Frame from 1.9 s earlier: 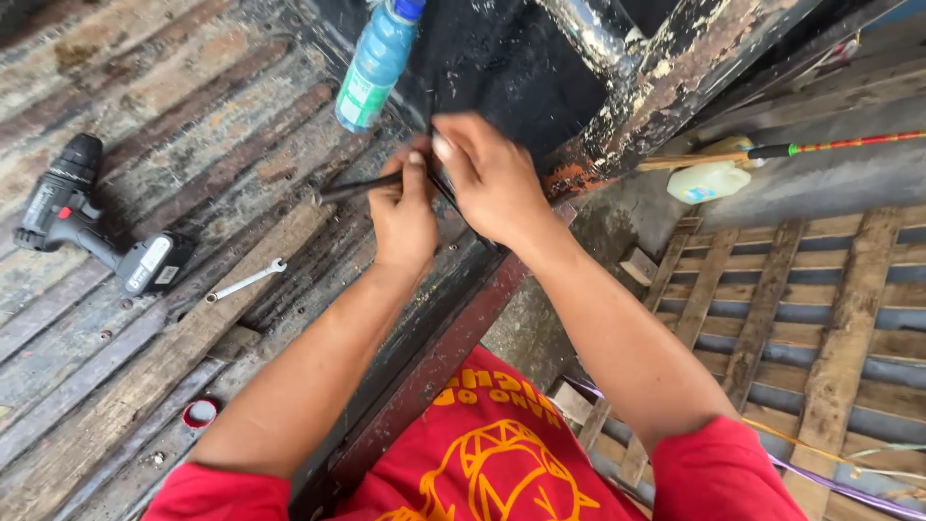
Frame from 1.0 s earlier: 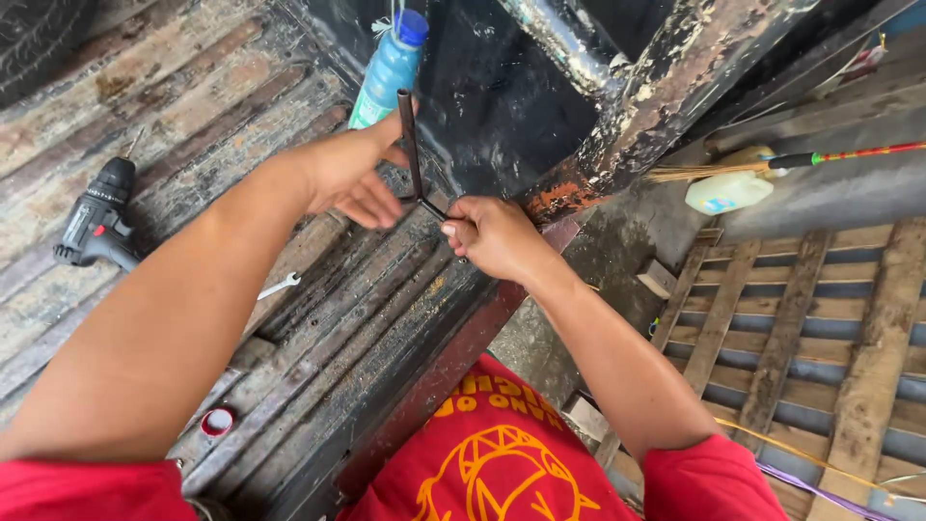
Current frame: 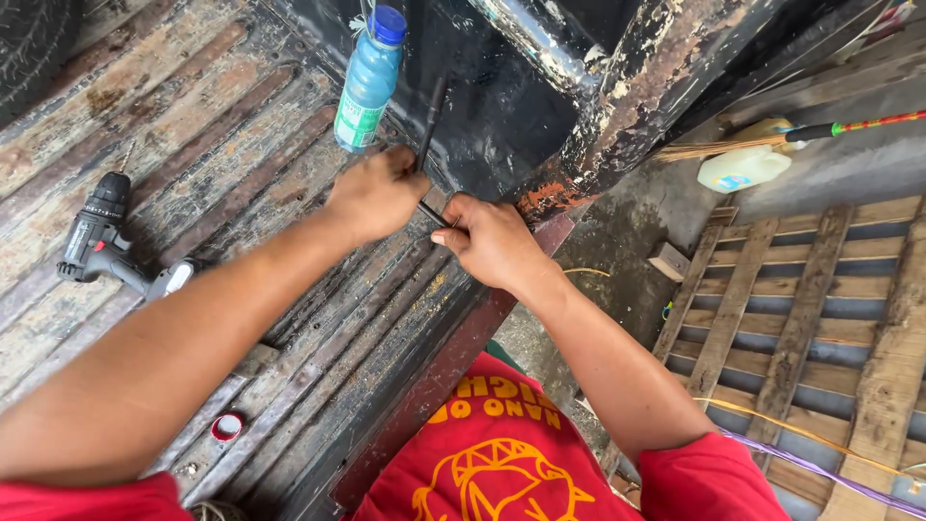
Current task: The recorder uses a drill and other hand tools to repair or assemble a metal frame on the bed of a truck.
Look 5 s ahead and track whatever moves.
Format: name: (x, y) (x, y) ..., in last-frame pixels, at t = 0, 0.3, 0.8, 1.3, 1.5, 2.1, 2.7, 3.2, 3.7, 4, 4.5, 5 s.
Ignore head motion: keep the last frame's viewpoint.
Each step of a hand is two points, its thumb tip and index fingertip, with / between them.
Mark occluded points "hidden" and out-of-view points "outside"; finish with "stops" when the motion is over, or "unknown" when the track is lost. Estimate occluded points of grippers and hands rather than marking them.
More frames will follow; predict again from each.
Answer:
black Y-shaped socket wrench: (412, 192) (415, 206) (408, 200) (408, 211) (407, 195) (408, 198) (404, 201) (409, 196) (423, 201) (417, 201) stops
left hand: (418, 191)/(413, 188) (423, 158)/(435, 189) (398, 178)/(387, 152) (401, 187)/(428, 170) (416, 176)/(432, 198) (420, 199)/(415, 199) (434, 209)/(405, 182) (396, 186)/(407, 179) (396, 192)/(406, 172) (387, 165)/(424, 220) (419, 177)/(405, 229) (430, 203)/(413, 210)
right hand: (435, 235)/(451, 224) (435, 243)/(452, 225) (448, 231)/(448, 234) (446, 241)/(452, 245) (450, 243)/(453, 238) (447, 248)/(458, 242) (444, 257)/(460, 238) (450, 258)/(466, 231) (452, 232)/(454, 239) (447, 238)/(452, 235) (444, 237)/(449, 225) (439, 244)/(454, 228)

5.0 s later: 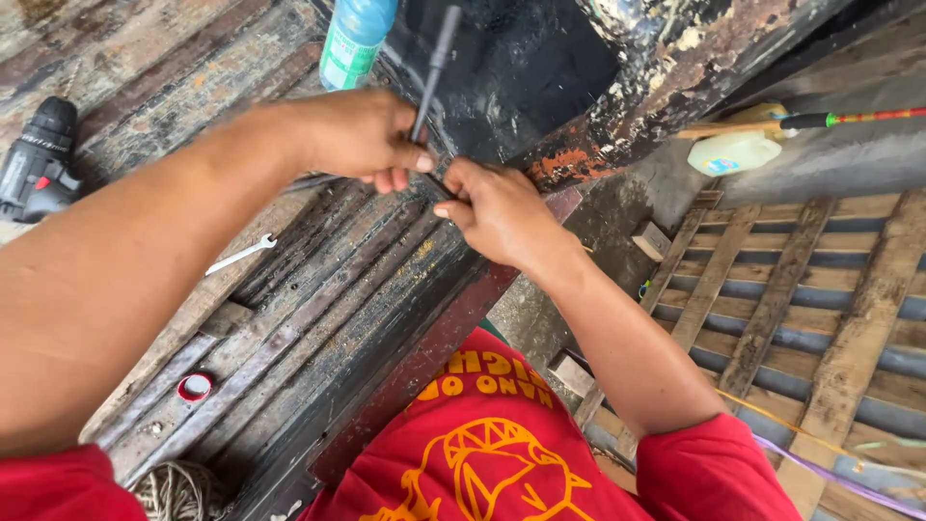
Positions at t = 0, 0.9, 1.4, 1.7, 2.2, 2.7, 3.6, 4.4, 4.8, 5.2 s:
black Y-shaped socket wrench: (411, 156) (438, 179) (421, 152) (421, 159) (422, 152) (431, 152) (421, 153) (379, 108) (380, 153) (361, 145)
left hand: (431, 165)/(412, 172) (418, 110)/(412, 117) (411, 137)/(430, 117) (394, 158)/(419, 199) (412, 97)/(418, 134) (404, 139)/(388, 92) (462, 177)/(473, 177) (474, 168)/(460, 161) (455, 176)/(468, 185) (473, 165)/(481, 164)
right hand: (439, 211)/(456, 195) (448, 198)/(453, 199) (455, 204)/(461, 207) (456, 200)/(471, 210) (457, 206)/(472, 198) (462, 150)/(476, 123) (404, 159)/(380, 133) (368, 164)/(367, 150) (386, 163)/(383, 111) (381, 155)/(372, 144)

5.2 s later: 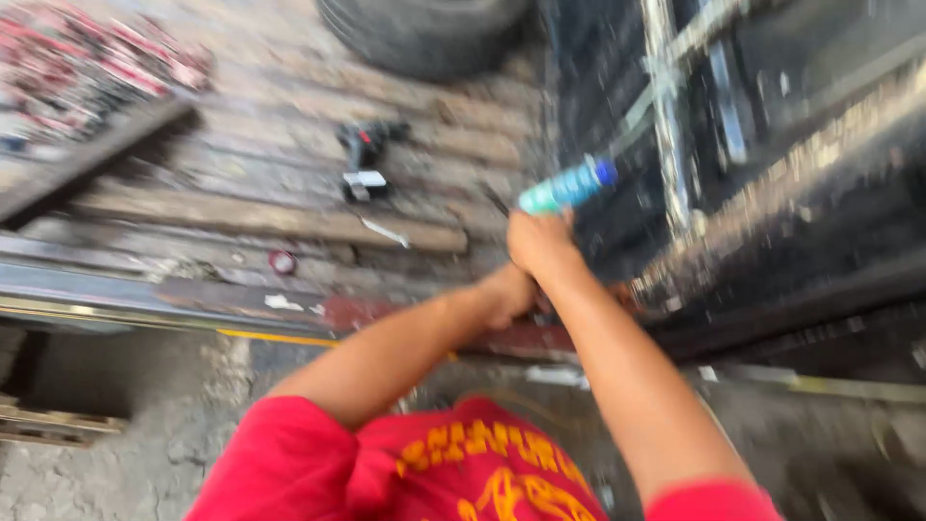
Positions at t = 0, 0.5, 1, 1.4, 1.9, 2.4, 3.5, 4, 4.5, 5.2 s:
black Y-shaped socket wrench: (518, 221) (548, 236) (548, 258) (556, 229) (548, 244) (543, 242) (545, 241) (546, 242) (533, 241) (541, 248)
left hand: (553, 290)/(558, 294) (551, 299)/(559, 304) (552, 311)/(561, 317) (568, 305)/(570, 305) (554, 310)/(560, 314) (557, 297)/(566, 298) (545, 308)/(549, 316) (550, 310)/(549, 317) (555, 306)/(563, 315) (549, 295)/(548, 306)
right hand: (520, 235)/(521, 230) (530, 239)/(543, 232) (545, 245)/(544, 224) (519, 246)/(524, 245) (536, 242)/(543, 230) (525, 240)/(530, 224) (533, 243)/(541, 241) (547, 235)/(573, 222) (529, 253)/(547, 232) (544, 232)/(561, 234)

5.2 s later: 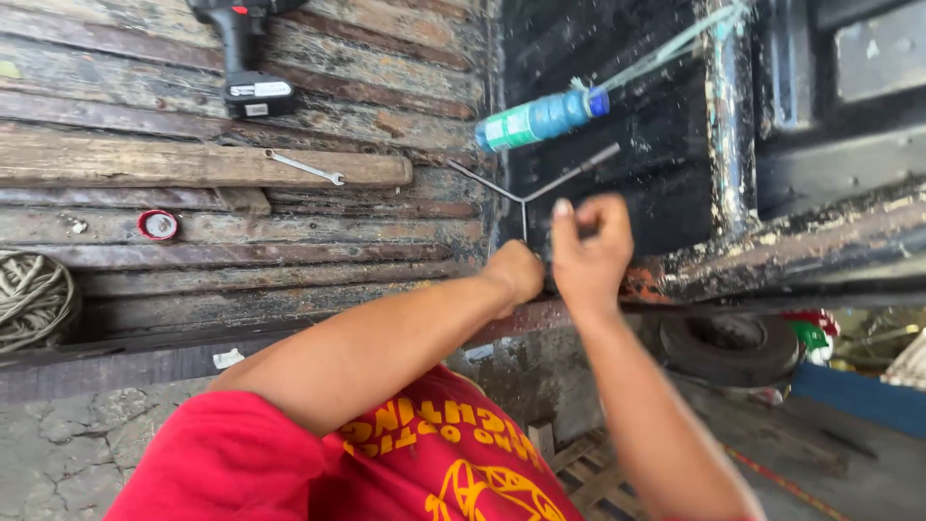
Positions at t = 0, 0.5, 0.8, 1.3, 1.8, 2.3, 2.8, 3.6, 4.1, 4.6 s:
black Y-shaped socket wrench: (524, 201) (529, 200) (517, 201) (531, 205) (532, 202) (533, 200) (547, 205) (539, 207) (523, 193) (527, 201)
left hand: (541, 260)/(537, 267) (542, 271)/(543, 273) (559, 267)/(558, 263) (539, 274)/(538, 278) (569, 267)/(570, 268) (547, 278)/(552, 282) (549, 279)/(557, 280) (557, 278)/(550, 287) (558, 275)/(567, 279) (546, 277)/(546, 272)
right hand: (543, 201)/(561, 197) (518, 205)/(510, 193) (504, 202)/(508, 188) (520, 188)/(527, 172) (503, 204)/(511, 160) (515, 195)/(520, 192) (536, 186)/(573, 168) (549, 179)/(551, 179) (518, 204)/(517, 196) (527, 177)/(520, 198)

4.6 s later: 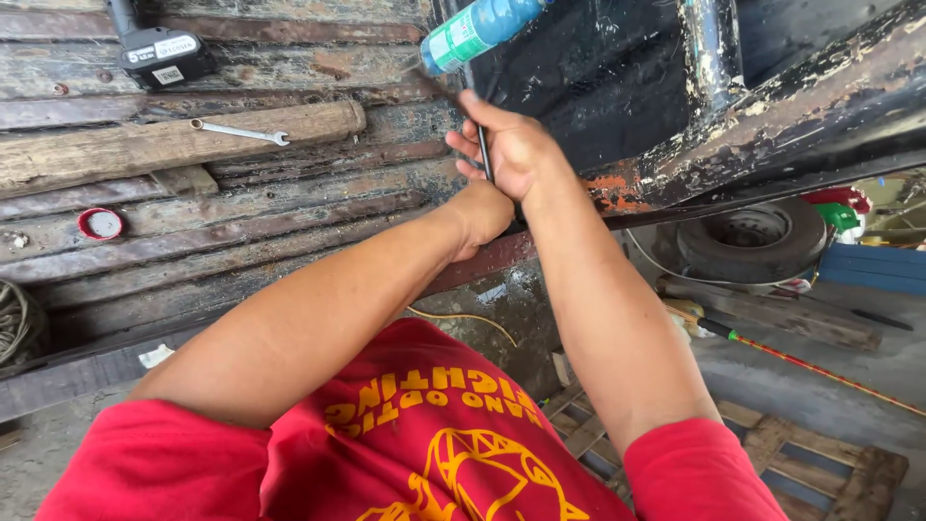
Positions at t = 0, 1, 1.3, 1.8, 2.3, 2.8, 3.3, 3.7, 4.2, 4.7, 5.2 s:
black Y-shaped socket wrench: (479, 123) (481, 123) (483, 123) (491, 120) (457, 108) (488, 123) (485, 113) (489, 125) (476, 98) (495, 128) (486, 116)
left hand: (516, 207)/(518, 200) (525, 207)/(531, 210) (522, 204)/(534, 202) (522, 210)/(528, 212) (541, 205)/(548, 207) (516, 208)/(520, 204) (519, 201)/(517, 202) (515, 206)/(515, 212) (537, 204)/(540, 207) (516, 217)/(521, 213) (527, 211)/(533, 213)
right hand: (471, 93)/(468, 121) (464, 114)/(477, 118) (484, 125)/(477, 87) (491, 79)/(478, 114) (468, 124)/(458, 111) (488, 94)/(470, 113) (486, 127)/(481, 104) (495, 93)/(468, 125) (468, 120)/(478, 114) (499, 100)/(475, 133) (477, 126)/(481, 114)

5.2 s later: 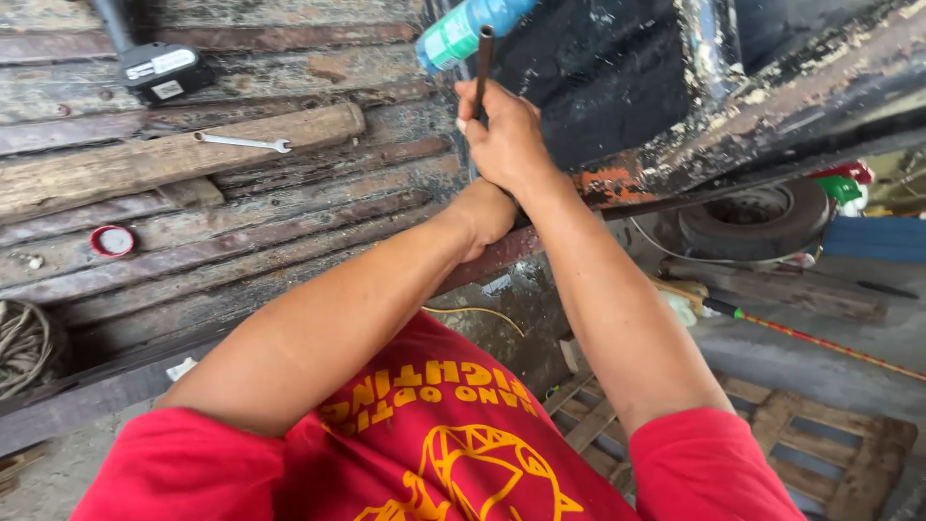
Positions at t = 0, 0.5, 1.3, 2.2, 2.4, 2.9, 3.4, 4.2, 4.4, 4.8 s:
black Y-shaped socket wrench: (479, 109) (482, 120) (474, 120) (481, 135) (475, 130) (480, 119) (483, 140) (481, 126) (478, 124) (492, 128)
left hand: (526, 202)/(533, 204) (514, 211)/(514, 209) (523, 209)/(525, 209) (445, 144)/(423, 90) (454, 141)/(442, 105) (471, 95)/(457, 126) (478, 143)/(483, 127) (485, 161)/(466, 125) (486, 154)/(508, 87) (489, 150)/(504, 81)
right hand: (470, 119)/(474, 107) (481, 81)/(455, 135) (457, 120)/(469, 112) (468, 152)/(464, 99) (479, 142)/(474, 119) (542, 43)/(531, 36) (464, 112)/(502, 51) (489, 273)/(505, 249) (487, 268)/(499, 246) (549, 59)/(550, 56)

